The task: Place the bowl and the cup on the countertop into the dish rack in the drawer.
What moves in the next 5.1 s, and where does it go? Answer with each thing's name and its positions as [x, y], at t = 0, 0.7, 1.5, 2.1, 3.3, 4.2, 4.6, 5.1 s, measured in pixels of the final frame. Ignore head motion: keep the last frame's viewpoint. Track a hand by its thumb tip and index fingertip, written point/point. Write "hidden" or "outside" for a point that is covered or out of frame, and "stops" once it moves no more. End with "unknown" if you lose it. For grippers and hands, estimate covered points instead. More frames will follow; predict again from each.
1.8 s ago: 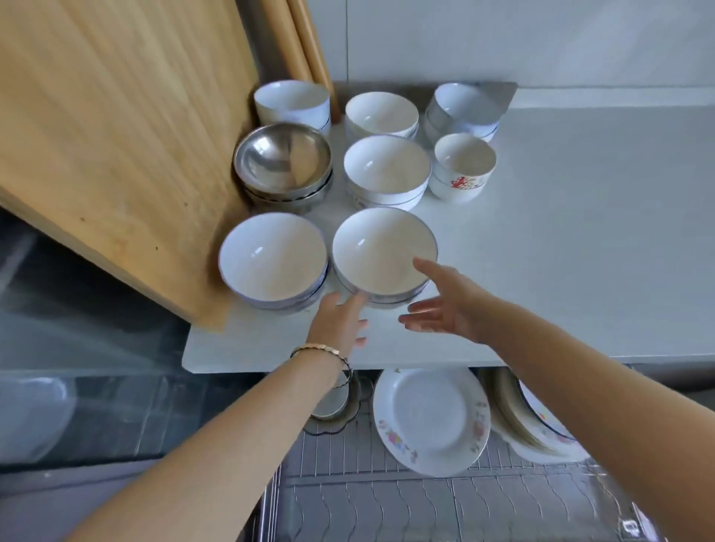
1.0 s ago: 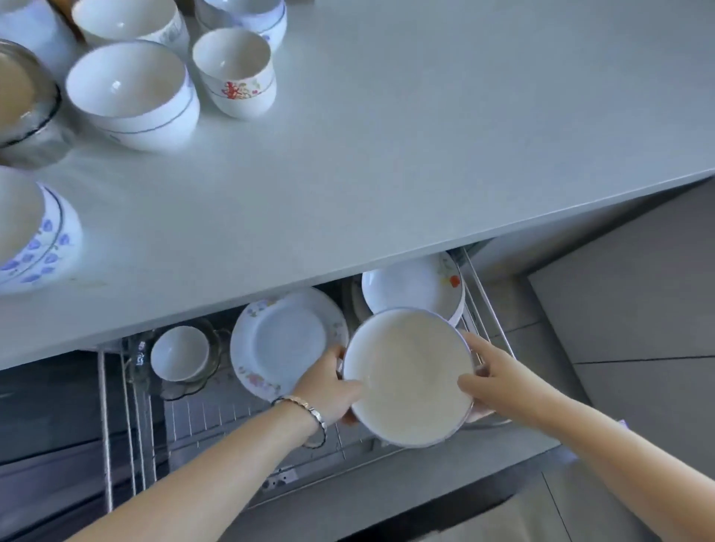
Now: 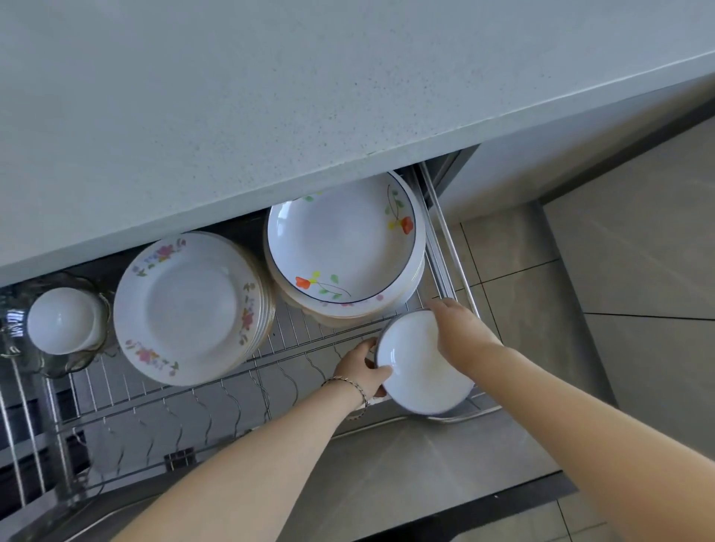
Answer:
stack of blue-rimmed bowls with blue flowers: outside outside outside outside [428, 370] [435, 363] [433, 367] [424, 357]
left hand: [389, 370]/[383, 338] [210, 328]/[233, 319] outside outside [383, 387]/[384, 341] [401, 345]/[401, 354] [384, 343]/[390, 345] [350, 349]/[365, 349]
right hand: [454, 329]/[428, 304] [313, 292]/[304, 282] outside [117, 343]/[100, 249] [485, 358]/[470, 329] [471, 327]/[460, 309] [441, 309]/[417, 300] [439, 317]/[426, 305]

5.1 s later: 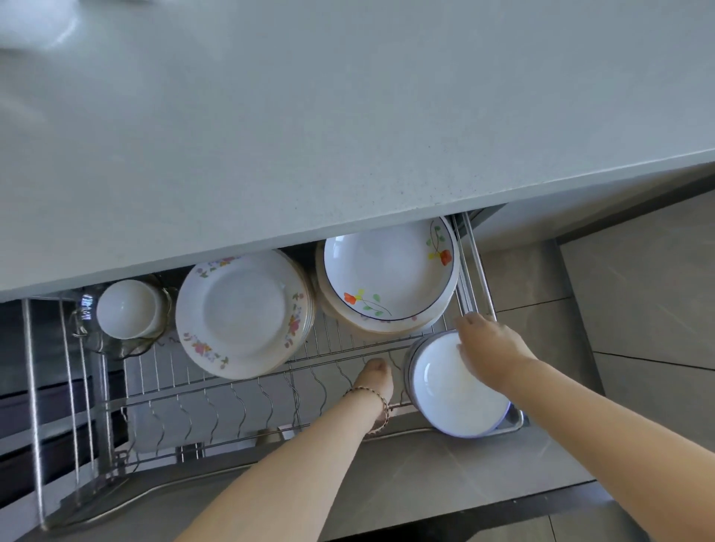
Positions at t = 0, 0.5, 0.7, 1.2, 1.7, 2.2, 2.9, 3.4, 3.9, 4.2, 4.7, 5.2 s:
stack of white bowls with thin blue rims: outside outside outside outside [72, 294] [319, 400] [349, 396] [352, 397] [351, 397] [349, 398] [270, 390] [270, 390]
left hand: [385, 360]/[396, 363] [32, 213]/[65, 198] outside outside [43, 318]/[68, 273] [278, 403]/[290, 367] [314, 402]/[325, 369] [315, 399]/[320, 375] [316, 401]/[322, 368] [324, 397]/[307, 366] [61, 228]/[82, 222] outside
right hand: [468, 341]/[456, 328] [155, 188]/[166, 187] outside/[53, 87] outside/[6, 21] [196, 300]/[159, 263] [373, 388]/[361, 353] [389, 396]/[385, 368] [424, 323]/[408, 309] [426, 329]/[413, 319] [420, 336]/[408, 326] [175, 122]/[181, 113] outside

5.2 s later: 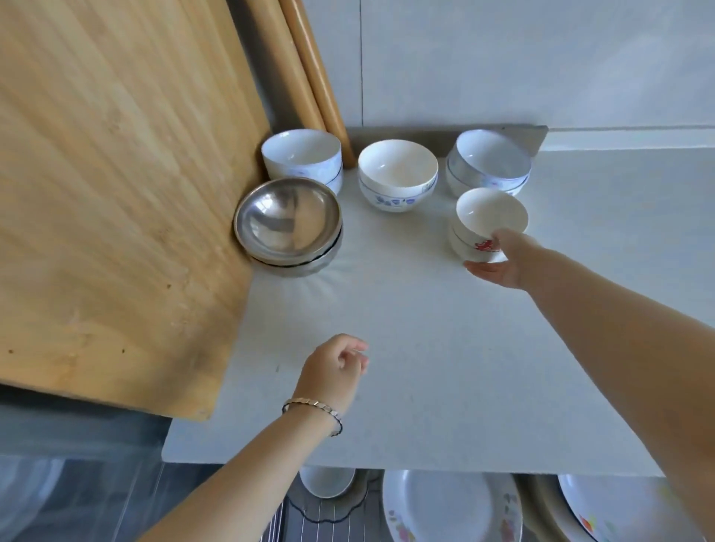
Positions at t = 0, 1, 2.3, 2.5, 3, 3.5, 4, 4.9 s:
stacked white cups with red pattern: [488, 225] outside outside outside outside hidden hidden hidden
white bowl stacked in a blue-patterned bowl: [398, 174] [398, 174] [398, 174] [398, 174] [398, 174] [398, 174] [398, 174] [512, 370]
left hand: [342, 353]/[370, 352] outside outside outside outside [492, 409]/[512, 422] [367, 262]/[385, 258] [476, 355]/[459, 351]
right hand: [485, 238]/[487, 237] outside outside outside outside [580, 418]/[542, 409] [423, 200]/[426, 216] [573, 378]/[537, 357]

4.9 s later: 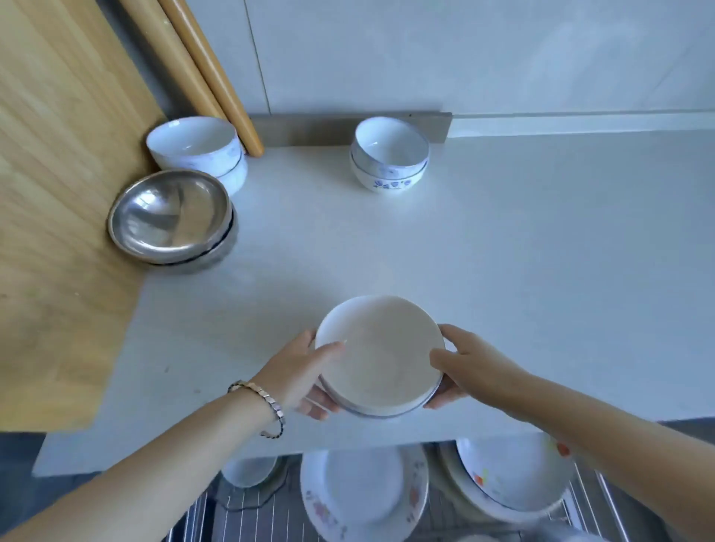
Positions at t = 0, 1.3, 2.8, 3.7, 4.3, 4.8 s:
white bowl stacked in a blue-patterned bowl: [379, 355] outside outside stops
pale blue bowl stacked in a floral bowl: [389, 154] [389, 154] [389, 154] [389, 153] [459, 286] outside
left hand: [347, 344]/[340, 340] outside [459, 490]/[460, 470] [302, 247]/[313, 246] [436, 274]/[401, 271] outside/[574, 532]
right hand: [434, 358]/[409, 341] outside [519, 496]/[498, 491] [388, 168]/[384, 173] [497, 315]/[482, 316] outside

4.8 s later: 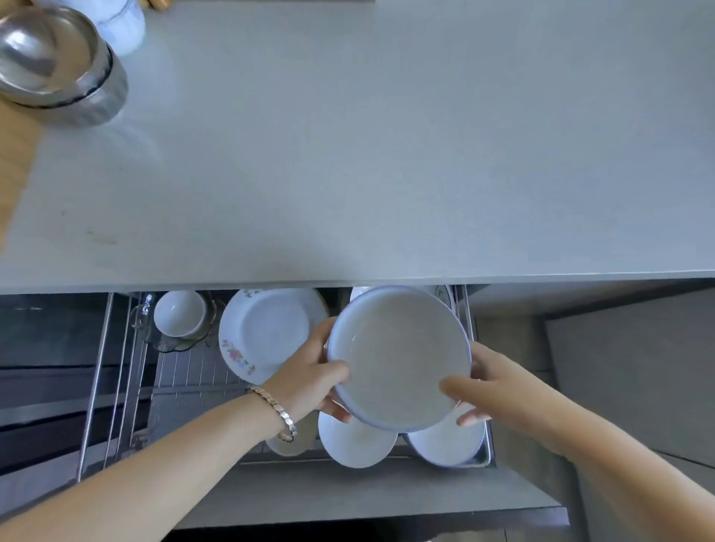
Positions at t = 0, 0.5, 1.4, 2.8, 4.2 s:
pale blue bowl stacked in a floral bowl: [399, 358] [359, 426] stops
stack of stainless steel bowls: [58, 64] [58, 64] [58, 64] [58, 64] [112, 158]
left hand: [351, 373]/[360, 325] [321, 425]/[330, 392] [325, 430]/[329, 394] [318, 371]/[315, 362] [11, 142]/[52, 163]
right hand: [438, 384]/[423, 363] [400, 432]/[392, 404] [394, 405]/[380, 383] [378, 382]/[382, 371] [150, 180]/[160, 165]

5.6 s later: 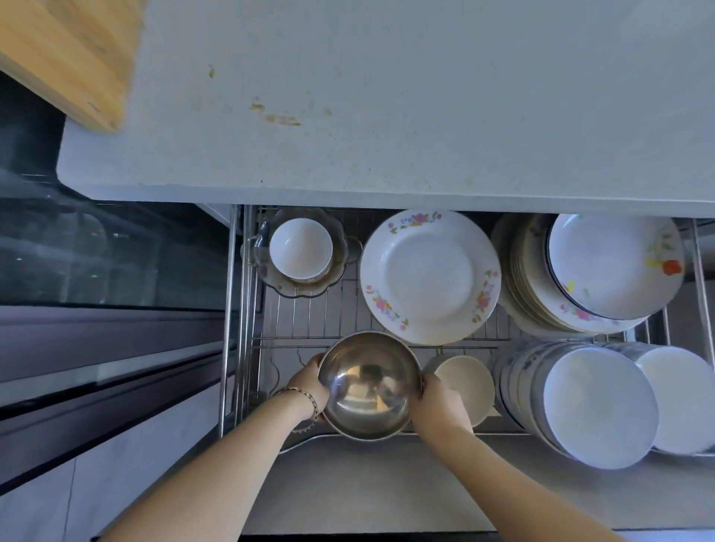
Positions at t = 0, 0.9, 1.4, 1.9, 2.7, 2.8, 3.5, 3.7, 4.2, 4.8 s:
stack of stainless steel bowls: [370, 386] [386, 391] [410, 366] hidden hidden hidden hidden hidden hidden hidden
pair of white bowls with faint blue pattern: outside outside outside outside outside outside [494, 407] [394, 400] [373, 388] [373, 395]
left hand: [333, 383]/[334, 359] [336, 371]/[308, 347] [271, 45]/[294, 65] outside outside outside [420, 458]/[402, 352] [335, 425]/[337, 366] [329, 396]/[330, 355] [329, 403]/[338, 348]
right hand: [416, 392]/[416, 387] [451, 383]/[445, 370] [530, 66]/[490, 98] outside outside outside [588, 421]/[520, 325] [450, 411]/[425, 350] [408, 405]/[404, 357] [421, 400]/[415, 351]

